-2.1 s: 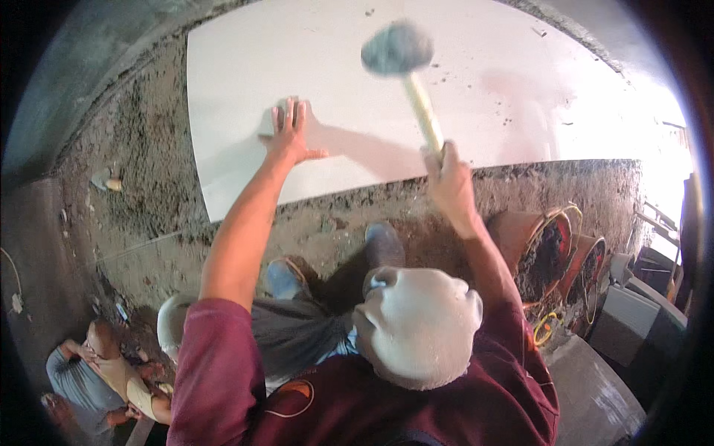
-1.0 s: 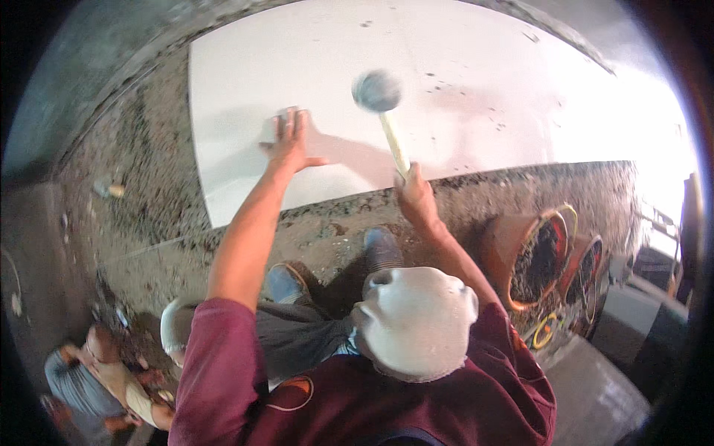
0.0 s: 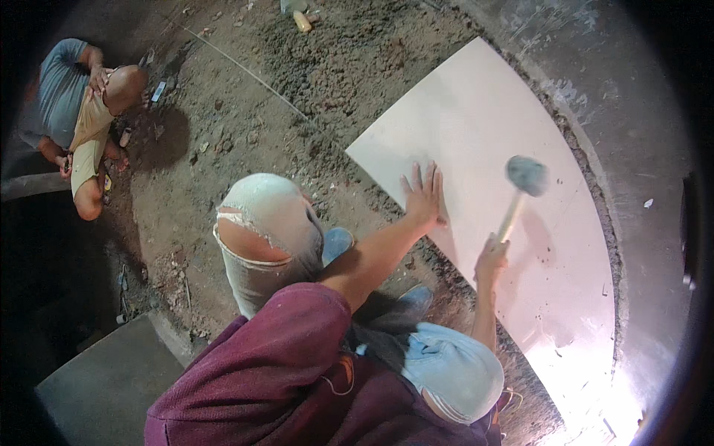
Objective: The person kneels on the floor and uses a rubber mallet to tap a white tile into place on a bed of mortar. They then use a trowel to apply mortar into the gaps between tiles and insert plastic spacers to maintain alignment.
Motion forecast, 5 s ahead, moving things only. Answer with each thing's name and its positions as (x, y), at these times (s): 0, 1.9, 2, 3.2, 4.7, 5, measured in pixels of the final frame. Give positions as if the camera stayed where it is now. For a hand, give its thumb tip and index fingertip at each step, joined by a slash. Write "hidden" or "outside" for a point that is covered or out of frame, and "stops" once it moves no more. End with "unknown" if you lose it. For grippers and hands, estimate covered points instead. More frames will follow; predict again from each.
rubber mallet with wooden handle: (520, 192) (455, 309) (450, 313) hidden hidden hidden
metal trowel with wooden handle: (296, 11) hidden hidden (292, 3) (411, 77) (362, 46)
left hand: (443, 227)/(436, 173) (359, 63)/(360, 47) (344, 36)/(348, 16) (253, 116)/(242, 104) (254, 110)/(243, 98) (254, 108)/(242, 97)
right hand: (493, 237)/(500, 244) (430, 334)/(425, 335) (425, 343)/(419, 344) (303, 33)/(315, 23) (387, 93)/(403, 106) (340, 74)/(358, 81)

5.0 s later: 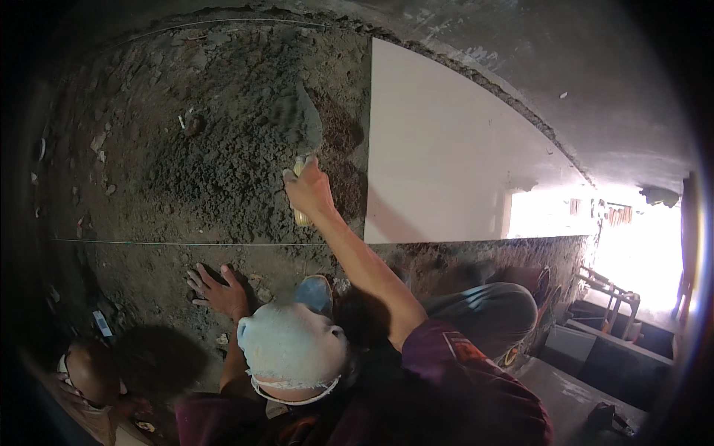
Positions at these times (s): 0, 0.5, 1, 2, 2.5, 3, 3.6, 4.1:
metal trowel with wooden handle: (308, 136) (369, 170) (328, 175) (207, 62) (201, 60) (283, 131) (371, 222) (277, 150)
right hand: (292, 175)/(309, 167) (343, 200)/(357, 196) (300, 208)/(313, 200) (204, 81)/(225, 68) (213, 97)/(229, 79) (269, 204)/(290, 191) (336, 263)/(347, 267) (244, 205)/(262, 199)

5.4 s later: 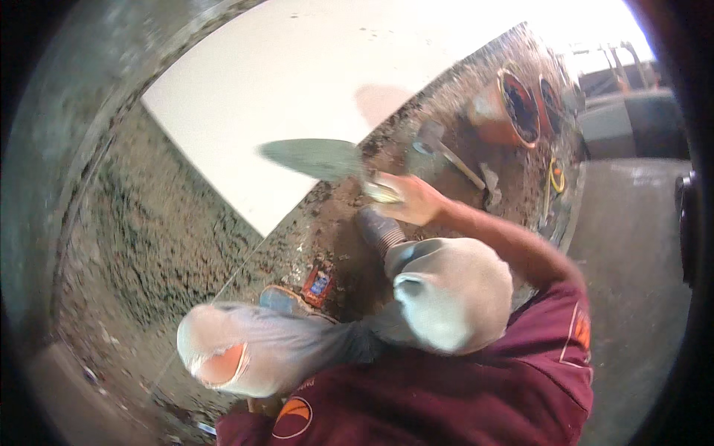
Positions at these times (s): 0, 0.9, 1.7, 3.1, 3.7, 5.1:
rubber mallet with wooden handle: (442, 148) (439, 144) (439, 129) (360, 33) outside (401, 25)
metal trowel with wooden handle: (327, 163) (496, 234) stops
left hand: (211, 335)/(200, 345) (246, 109)/(234, 79) (409, 97)/(399, 94) (321, 97)/(300, 60) (321, 74)/(304, 41) (327, 119)/(303, 77)
right hand: (377, 210)/(370, 180) (460, 185)/(463, 179) (435, 194)/(427, 213) (371, 62)/(379, 41) (386, 46)/(390, 32) (402, 94)/(420, 67)

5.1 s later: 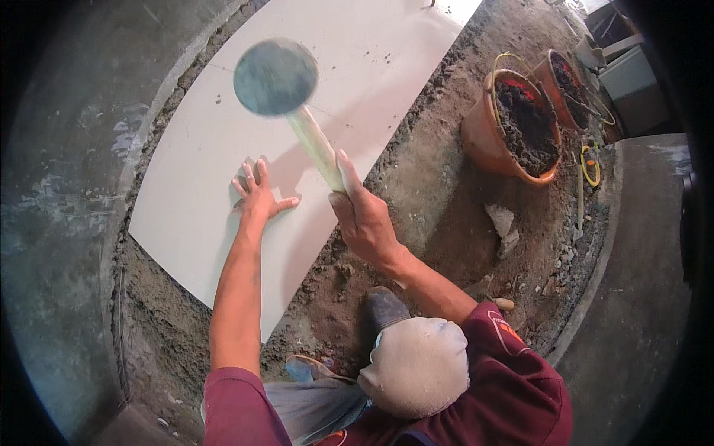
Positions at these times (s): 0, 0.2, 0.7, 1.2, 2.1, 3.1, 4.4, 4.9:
rubber mallet with wooden handle: (296, 109) (311, 156) (273, 126) (258, 153) (225, 254) (168, 204) (164, 149) (165, 178)
left hand: (296, 207)/(257, 165) (297, 204)/(260, 157) (295, 219)/(263, 169) (273, 290)/(240, 244) (236, 296)/(204, 259) (222, 273)/(187, 243) unknown
right hand: (336, 206)/(345, 161) (348, 214)/(348, 176) (336, 212)/(338, 166) (328, 221)/(319, 185) (272, 268)/(249, 245) (213, 235)/(196, 208) (207, 185)/(188, 158) (204, 197)/(185, 174)

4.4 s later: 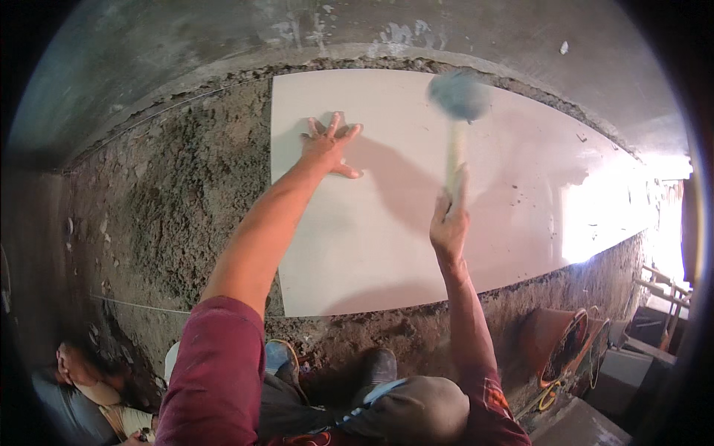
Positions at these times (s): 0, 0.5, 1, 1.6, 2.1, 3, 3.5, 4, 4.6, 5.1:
rubber mallet with wooden handle: (459, 118) (419, 124) (451, 94) (498, 192) (500, 218) (515, 173) (504, 223) (541, 327) (509, 260) (536, 229)
right hand: (444, 186)/(467, 157) (426, 184)/(442, 154) (444, 180)/(459, 155) (461, 291)/(489, 263) (444, 304)/(476, 279) (495, 232)/(517, 212) (473, 302)/(496, 280) (498, 365)/(512, 357) (485, 307)/(514, 290) (487, 307)/(521, 290)

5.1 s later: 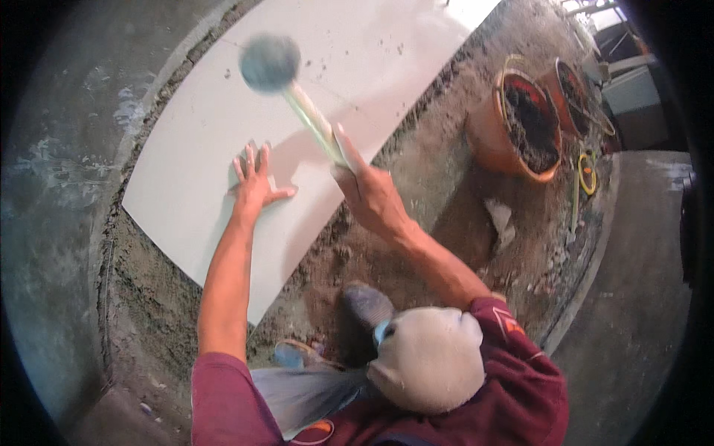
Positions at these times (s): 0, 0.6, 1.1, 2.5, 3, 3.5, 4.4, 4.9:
rubber mallet with wooden handle: (288, 87) (297, 145) (283, 134) (248, 143) (277, 175) (379, 101) (344, 109) (332, 137)
left hand: (290, 202)/(261, 150) (293, 198)/(263, 145) (278, 217)/(239, 173) (239, 285)/(232, 233) (238, 298)/(226, 243) (357, 180)/(364, 153) (245, 73)/(234, 62) (234, 54)/(228, 44)
right hand: (341, 184)/(349, 138) (335, 197)/(334, 158) (321, 186)/(320, 142) (318, 231)/(328, 179) (327, 213)/(311, 183) (418, 162)/(416, 129) (379, 156)/(376, 139) (366, 168)/(361, 150)

